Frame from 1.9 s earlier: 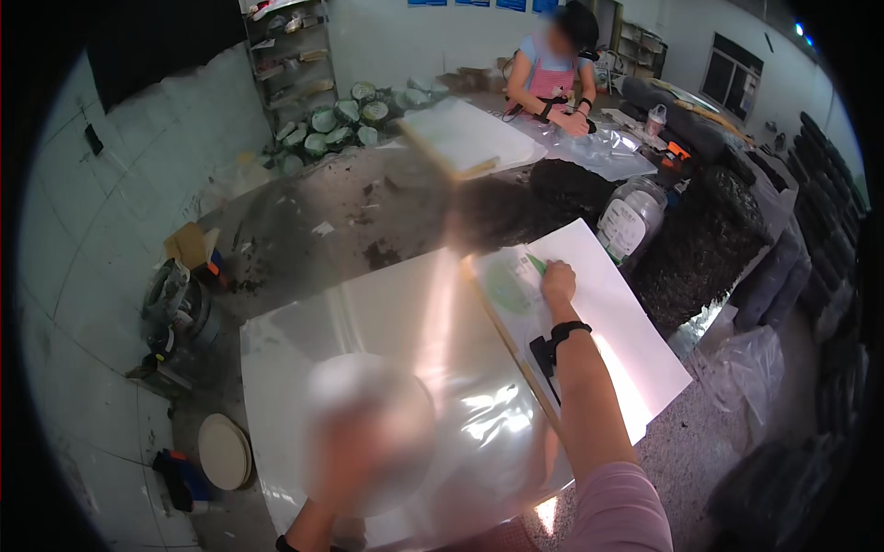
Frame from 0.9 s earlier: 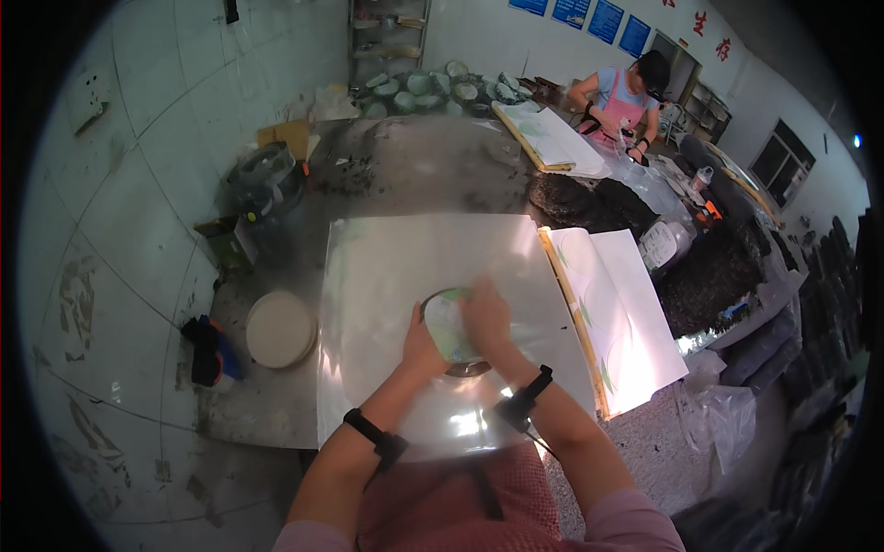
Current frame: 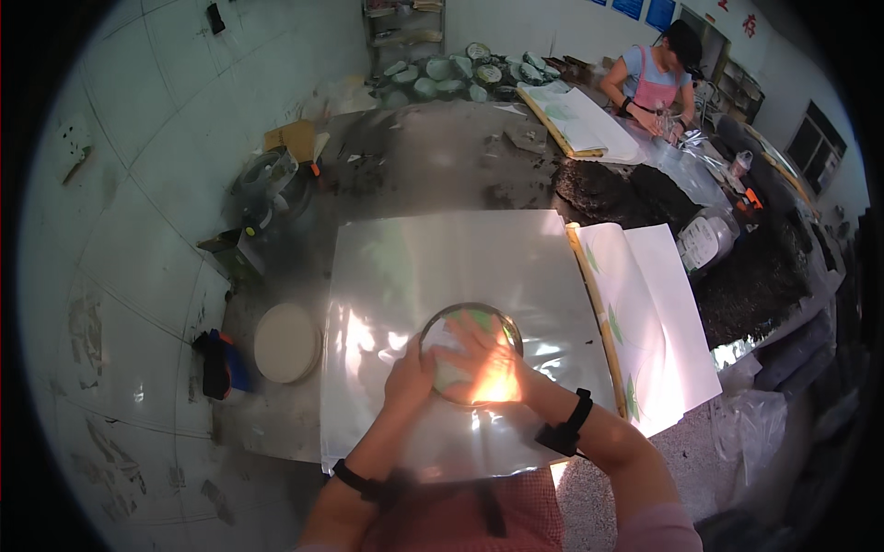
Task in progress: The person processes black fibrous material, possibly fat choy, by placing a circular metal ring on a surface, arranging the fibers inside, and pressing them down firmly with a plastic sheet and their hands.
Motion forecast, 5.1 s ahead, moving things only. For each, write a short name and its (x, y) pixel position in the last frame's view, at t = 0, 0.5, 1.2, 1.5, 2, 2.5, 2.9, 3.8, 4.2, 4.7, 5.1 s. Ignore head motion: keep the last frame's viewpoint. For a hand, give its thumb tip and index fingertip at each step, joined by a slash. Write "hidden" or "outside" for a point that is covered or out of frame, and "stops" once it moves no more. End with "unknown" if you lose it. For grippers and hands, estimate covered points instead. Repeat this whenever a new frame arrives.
circular metal ring mold: (471, 355) (414, 366) (471, 329) (471, 329) (474, 337) (593, 353) (578, 368) (460, 374) (478, 346) stops
round plastic-wrapped black fiber cake: (471, 355) (476, 379) (474, 434) hidden hidden hidden hidden hidden hidden hidden hidden
round green and white label: (468, 353) (474, 368) (474, 432) hidden hidden hidden hidden hidden hidden hidden hidden
clear plastic wrapping sheet: hidden hidden hidden hidden (459, 340) (454, 353) (452, 352) (476, 359) (467, 338) stops
left hand: (428, 351)/(417, 338) (354, 345)/(349, 315) (397, 458)/(393, 433) (394, 463)/(396, 447) (386, 457)/(390, 457) (402, 451)/(399, 445) (409, 456)/(404, 444) (404, 430)/(418, 419) (397, 468)/(403, 464) (291, 386)/(270, 364) (287, 389)/(269, 364)
right hand: (453, 389)/(443, 349) (486, 383)/(465, 356) (515, 387)/(511, 363) (392, 296)/(399, 266) (484, 395)/(477, 384) (589, 418)/(581, 411) (587, 430)/(575, 423) (456, 441)/(460, 431) (540, 464)/(527, 435) (588, 185)/(591, 169) (569, 210)/(569, 192)

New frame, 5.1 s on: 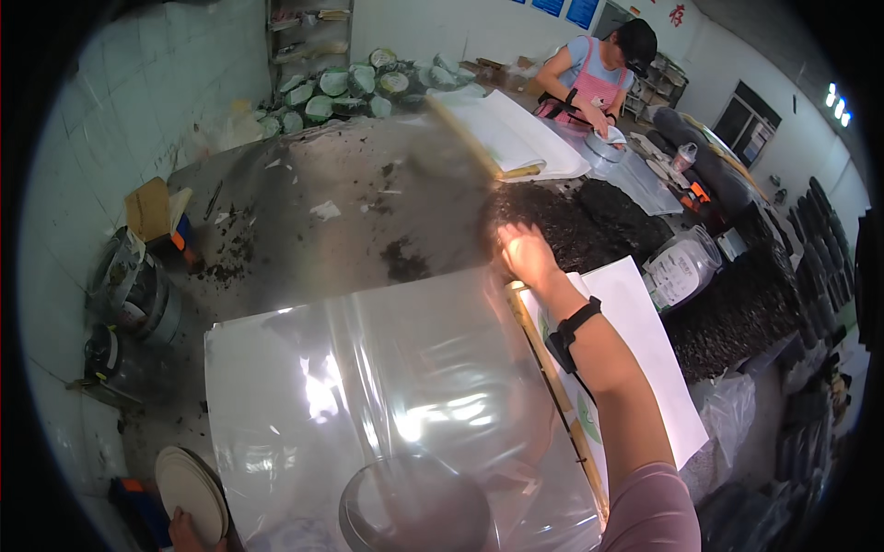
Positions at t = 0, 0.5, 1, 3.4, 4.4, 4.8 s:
clear plastic wrapping sheet: (401, 435) (401, 435) (401, 435) (401, 435) (401, 435) (373, 505)
beige cardboard disc: (188, 495) (176, 490) (421, 508) hidden hidden hidden
round black fiber cake: (539, 228) (589, 178) (582, 352) (412, 468) (410, 492) (394, 499)
left hand: (215, 540)/(186, 514) (194, 528)/(186, 508) (375, 528)/(410, 513) (387, 504)/(380, 492) (346, 482)/(340, 460) outside/(276, 551)
right hand: (507, 255)/(505, 230) (605, 206)/(611, 191) (638, 404)/(631, 387) (411, 490)/(398, 460) (388, 527)/(365, 494) (388, 530)/(369, 489)

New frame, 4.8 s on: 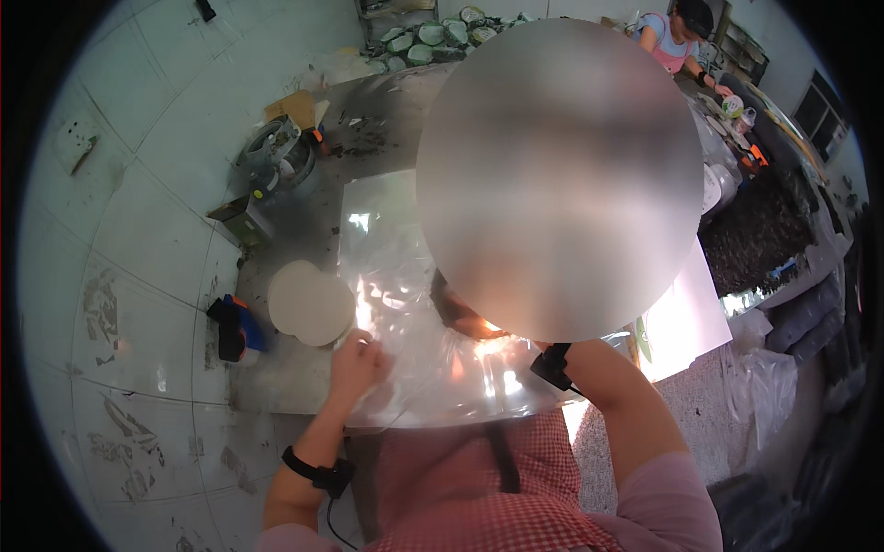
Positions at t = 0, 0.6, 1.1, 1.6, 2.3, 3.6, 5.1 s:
clear plastic wrapping sheet: (449, 338) (482, 287) (490, 294) (493, 287) stops
round black fiber cake: (472, 301) (485, 287) (495, 290) stops
white label backing sheet: (660, 324) (660, 324) (660, 324) (660, 324) (660, 324) (660, 324) (687, 249)
left hand: (372, 341)/(365, 338) (488, 291)/(487, 280) (503, 308)/(492, 276) (479, 291)/(488, 270) (486, 313)/(494, 271) (494, 299)/(494, 272) (479, 307)/(490, 287)
right hand: (463, 326)/(455, 294) (477, 310)/(472, 285) (508, 417)/(499, 387) (478, 305)/(477, 292) (484, 259)/(471, 248) (497, 305)/(491, 290) (706, 322)/(707, 313)

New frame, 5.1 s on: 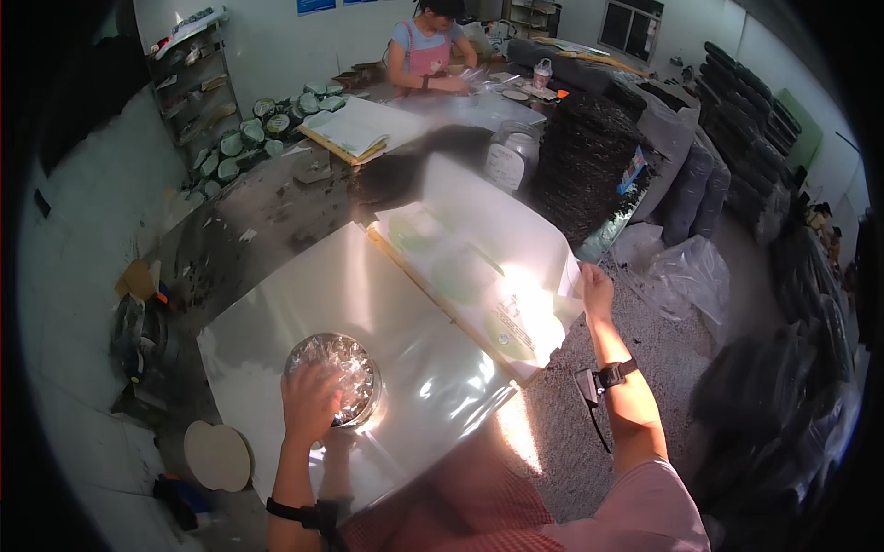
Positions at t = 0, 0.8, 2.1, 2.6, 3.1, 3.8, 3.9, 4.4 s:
circular metal ring mold: (331, 381) (331, 381) (331, 381) (331, 381) (348, 384) (298, 418) stops
clear plastic wrapping sheet: (333, 378) (333, 378) (333, 378) (333, 378) (343, 378) (362, 346) (360, 349) (234, 282)
round black fiber cake: (333, 378) (333, 378) (333, 378) (333, 378) (343, 378) (362, 346) (360, 349) (234, 282)
round green and white label: (517, 328) (519, 314) (343, 362) (341, 376) (347, 366) (364, 344) (364, 346) (241, 283)
left hand: (338, 398)/(338, 377) (334, 397)/(329, 378) (335, 410)/(312, 380) (326, 411)/(315, 389) (313, 396)/(301, 372) (279, 446)/(260, 435) (284, 412)/(248, 391) (338, 506)/(319, 496)
right hand: (565, 284)/(562, 275) (534, 291)/(543, 296) (333, 372)/(327, 357) (332, 417)/(305, 385) (350, 413)/(320, 388) (391, 357)/(398, 324) (398, 362)/(405, 321) (274, 260)/(292, 245)

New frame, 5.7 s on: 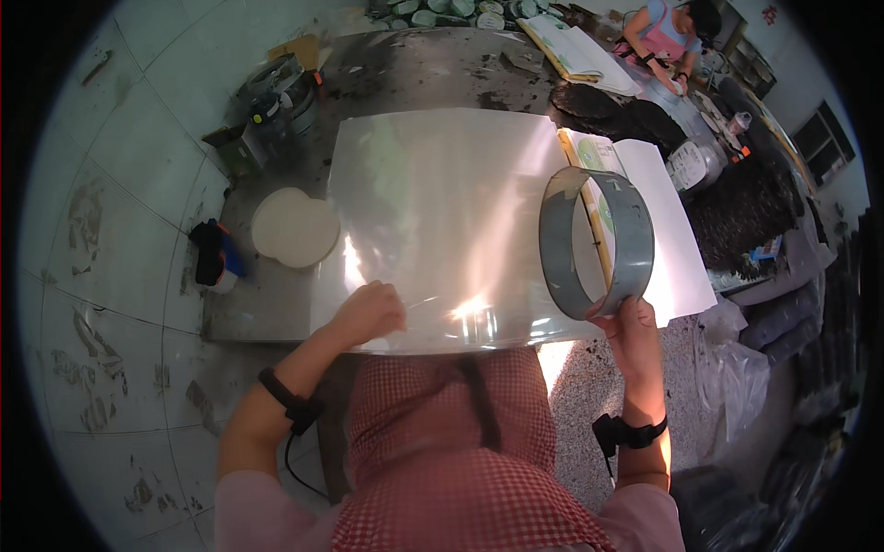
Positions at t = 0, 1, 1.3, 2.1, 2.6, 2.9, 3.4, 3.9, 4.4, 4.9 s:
circular metal ring mold: (595, 244) (467, 218) (467, 218) (467, 218) (467, 218) (467, 218) (467, 218) (467, 218) hidden hidden
clear plastic wrapping sheet: (449, 235) (464, 224) (451, 234) stops
beige cardboard disc: (304, 232) (304, 232) (304, 232) (300, 228) (232, 177) (472, 213) (465, 221) (467, 220) hidden hidden
round black fiber cake: (581, 101) (581, 101) (581, 101) (593, 112) (607, 86) (582, 132) (584, 152) (540, 120) (470, 216) (470, 216)
left hand: (395, 330)/(394, 322) (401, 327)/(416, 311) (402, 350)/(408, 339) (287, 268)/(287, 233) (244, 233)/(228, 214) (428, 240)/(461, 216) (475, 262)/(485, 223) (463, 224)/(469, 200) (457, 229)/(457, 219) (447, 229)/(452, 227)
right hand: (625, 294)/(598, 299) (451, 378)/(446, 360) (524, 346)/(525, 298) (572, 125)/(578, 114) (639, 119)/(632, 111) (627, 172)/(614, 160) (640, 204)/(624, 191) (561, 199)/(556, 181) (482, 248)/(478, 231) (453, 240)/(455, 202)

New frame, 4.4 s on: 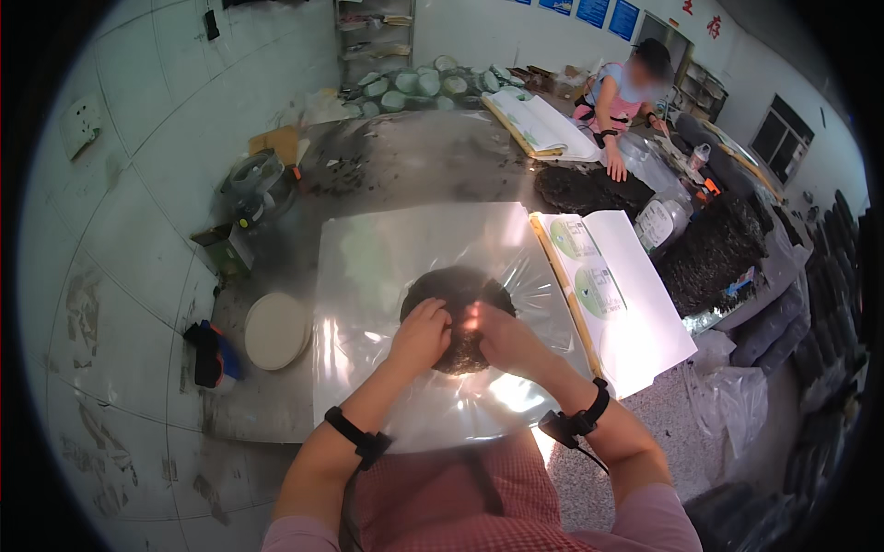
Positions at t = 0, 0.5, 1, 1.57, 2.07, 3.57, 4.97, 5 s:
left hand: (447, 332)/(446, 322) (436, 330)/(441, 328) (415, 319)/(415, 307) (353, 371)/(347, 364) (454, 334)/(446, 317) (460, 339)/(464, 296) (447, 335)/(444, 319) (448, 330)/(447, 310)
right hand: (471, 347)/(466, 331) (443, 340)/(442, 303) (431, 359)/(424, 333) (431, 357)/(421, 326) (446, 314)/(434, 308) (513, 317)/(505, 307) (455, 352)/(455, 321) (457, 350)/(457, 319)

